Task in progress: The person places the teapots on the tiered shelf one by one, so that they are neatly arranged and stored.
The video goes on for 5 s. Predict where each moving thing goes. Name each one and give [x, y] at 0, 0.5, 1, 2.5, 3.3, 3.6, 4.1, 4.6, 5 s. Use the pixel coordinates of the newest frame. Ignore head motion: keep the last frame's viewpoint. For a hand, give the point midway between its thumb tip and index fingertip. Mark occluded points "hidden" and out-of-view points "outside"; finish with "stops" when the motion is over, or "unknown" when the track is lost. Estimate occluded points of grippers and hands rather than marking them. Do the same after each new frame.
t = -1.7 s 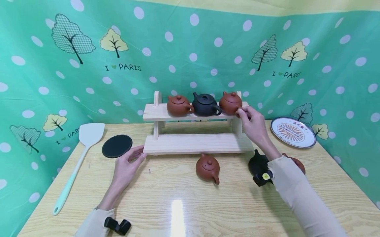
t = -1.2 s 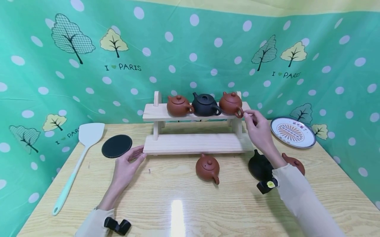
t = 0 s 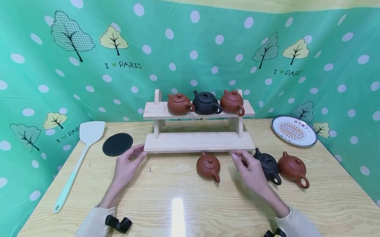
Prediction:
small brown clay teapot: [208, 167] [208, 167] [208, 167] [208, 167] [202, 164] [200, 162] [195, 158] [191, 154] [189, 151]
right hand: [230, 156] [223, 169] [217, 178] [215, 180] [211, 178] [208, 175] [203, 172] [199, 168] [196, 164]

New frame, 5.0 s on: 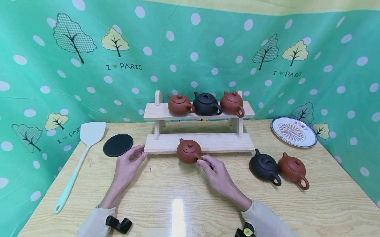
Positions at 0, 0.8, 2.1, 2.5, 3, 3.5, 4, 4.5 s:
small brown clay teapot: [189, 151] [184, 145] [181, 139] stops
right hand: [196, 165] [189, 157] [185, 149] [184, 148] [186, 148] [199, 150] [220, 155] [241, 162]

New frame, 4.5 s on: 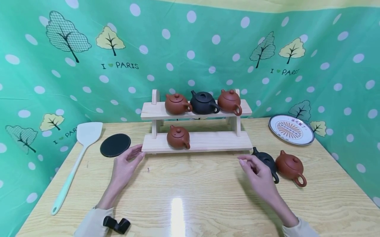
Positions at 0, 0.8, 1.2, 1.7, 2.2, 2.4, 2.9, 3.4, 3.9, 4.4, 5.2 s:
black clay teapot: [264, 163] [264, 163] [264, 163] [264, 163] [264, 163] [262, 165] [262, 165] [263, 166] [260, 167] [257, 165] [243, 157]
right hand: [239, 161] [266, 169] [278, 172] [283, 175] [279, 178] [276, 179] [274, 178] [277, 179] [278, 181] [273, 178] [259, 170]

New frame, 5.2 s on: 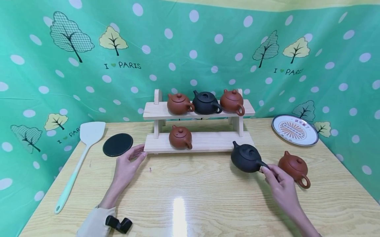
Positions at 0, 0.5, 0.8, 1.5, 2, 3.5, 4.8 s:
black clay teapot: [246, 158] [238, 154] [232, 151] [219, 144] [213, 141] [207, 137] [207, 137]
right hand: [262, 171] [252, 166] [246, 163] [231, 155] [224, 151] [216, 147] [264, 163]

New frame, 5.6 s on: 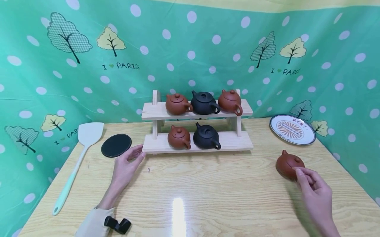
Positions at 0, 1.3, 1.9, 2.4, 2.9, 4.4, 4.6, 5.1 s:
round brown clay teapot: [290, 166] [291, 166] [291, 166] [291, 166] [287, 165] [266, 155] [262, 153] [258, 151]
right hand: [296, 170] [301, 180] [301, 181] [301, 180] [300, 178] [278, 168] [275, 166] [270, 163]

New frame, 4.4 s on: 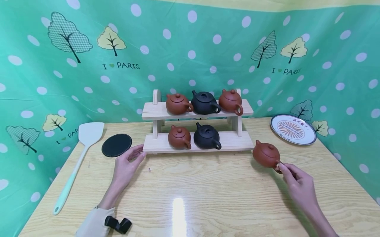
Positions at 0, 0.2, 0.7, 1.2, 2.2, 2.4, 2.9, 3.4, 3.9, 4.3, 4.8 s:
round brown clay teapot: [266, 155] [263, 153] [259, 151] [253, 148] [241, 141] [239, 140] [236, 139] [234, 138] stops
right hand: [278, 168] [275, 166] [271, 163] [265, 159] [251, 151] [249, 150] [246, 148] [243, 146] stops

